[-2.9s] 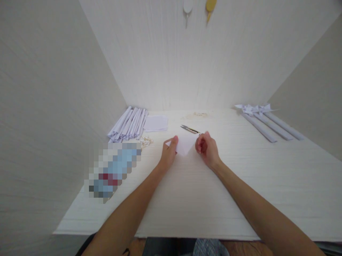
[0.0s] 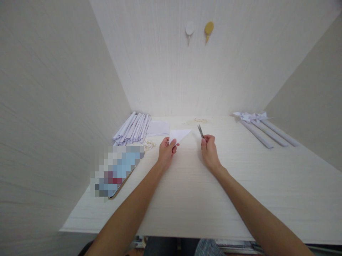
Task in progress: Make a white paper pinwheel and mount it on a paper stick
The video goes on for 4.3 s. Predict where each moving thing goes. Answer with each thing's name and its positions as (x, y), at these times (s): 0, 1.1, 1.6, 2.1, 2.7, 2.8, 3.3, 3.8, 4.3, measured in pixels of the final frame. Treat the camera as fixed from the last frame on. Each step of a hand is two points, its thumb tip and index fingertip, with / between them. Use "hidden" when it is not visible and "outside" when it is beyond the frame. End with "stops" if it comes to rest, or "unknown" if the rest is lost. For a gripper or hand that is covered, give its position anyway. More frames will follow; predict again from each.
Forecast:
small metal thread snips: (202, 134) (188, 145) stops
right hand: (203, 139)/(202, 137) (188, 146)/(183, 149) (186, 147)/(184, 153) stops

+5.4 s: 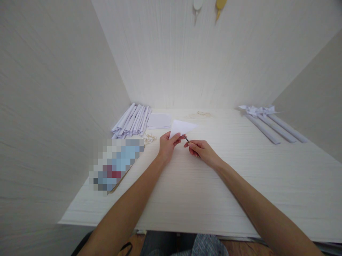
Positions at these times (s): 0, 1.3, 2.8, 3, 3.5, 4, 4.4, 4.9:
white paper square: (181, 127) (181, 128) (184, 127) (193, 136) (195, 140) (197, 142) (192, 141) (185, 135)
small metal thread snips: (189, 142) (189, 142) (203, 139) (207, 138) (208, 138) (207, 138) (206, 137) (209, 135)
left hand: (182, 133)/(180, 133) (182, 133)/(181, 133) (183, 133)/(183, 135) (191, 140)/(192, 144) (192, 138)/(196, 148) (198, 147)/(195, 142) (187, 137)/(188, 145) (183, 134)/(183, 133)
right hand: (188, 143)/(184, 149) (188, 144)/(184, 149) (195, 137)/(195, 138) (205, 131)/(204, 140) (202, 132)/(203, 141) (200, 134)/(198, 136) (199, 139)/(201, 136) (194, 140)/(199, 131)

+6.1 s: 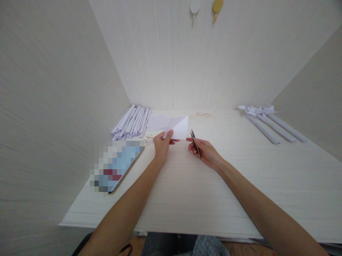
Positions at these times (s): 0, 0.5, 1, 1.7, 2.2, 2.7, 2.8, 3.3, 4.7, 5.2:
right hand: (192, 139)/(187, 140) (188, 143)/(185, 145) (188, 143)/(184, 146) (187, 144)/(184, 148) stops

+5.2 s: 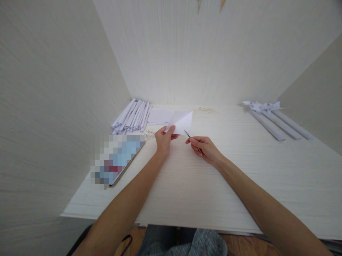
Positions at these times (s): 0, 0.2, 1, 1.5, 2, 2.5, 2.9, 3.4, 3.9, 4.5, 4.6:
white paper square: (181, 122) (181, 123) (181, 122) (183, 124) (184, 125) (185, 125) (186, 126) (188, 127) (187, 126) (176, 120) (175, 120)
left hand: (176, 126)/(174, 128) (176, 126)/(174, 128) (176, 125)/(174, 128) (178, 126)/(176, 129) (179, 127)/(177, 131) (179, 128)/(178, 130) (181, 128)/(180, 132) (182, 129)/(180, 132) (182, 129)/(180, 132) (173, 124)/(171, 126) (172, 124)/(170, 126)
right hand: (189, 139)/(187, 144) (189, 139)/(187, 144) (189, 140)/(187, 144) (189, 139)/(187, 144) (190, 139)/(188, 144) (190, 139)/(188, 144) (190, 138)/(188, 143) (190, 138)/(189, 143) (190, 138)/(189, 143) (190, 137)/(187, 142) (194, 134)/(190, 138)

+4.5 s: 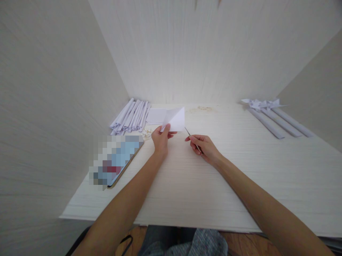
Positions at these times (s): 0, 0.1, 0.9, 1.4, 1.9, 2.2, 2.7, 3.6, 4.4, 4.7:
white paper square: (174, 119) (173, 120) (183, 131) (179, 132) (177, 131) (177, 131) (187, 119) (173, 120) stops
small metal thread snips: (193, 139) (195, 136) (198, 133) (196, 137) (193, 138) (193, 139) (197, 133) (190, 139) stops
left hand: (171, 124)/(170, 126) (170, 123)/(169, 125) (177, 126)/(177, 131) (171, 125)/(176, 125) (169, 125)/(172, 125) (168, 126)/(173, 125) (182, 127)/(183, 130) (175, 125)/(172, 126) stops
right hand: (189, 136)/(186, 141) (193, 133)/(189, 137) (195, 132)/(192, 135) (193, 134)/(190, 138) (190, 138)/(186, 141) (191, 140)/(186, 141) (194, 133)/(191, 134) (187, 137)/(184, 143) (185, 139)/(183, 145) (185, 139)/(183, 146)

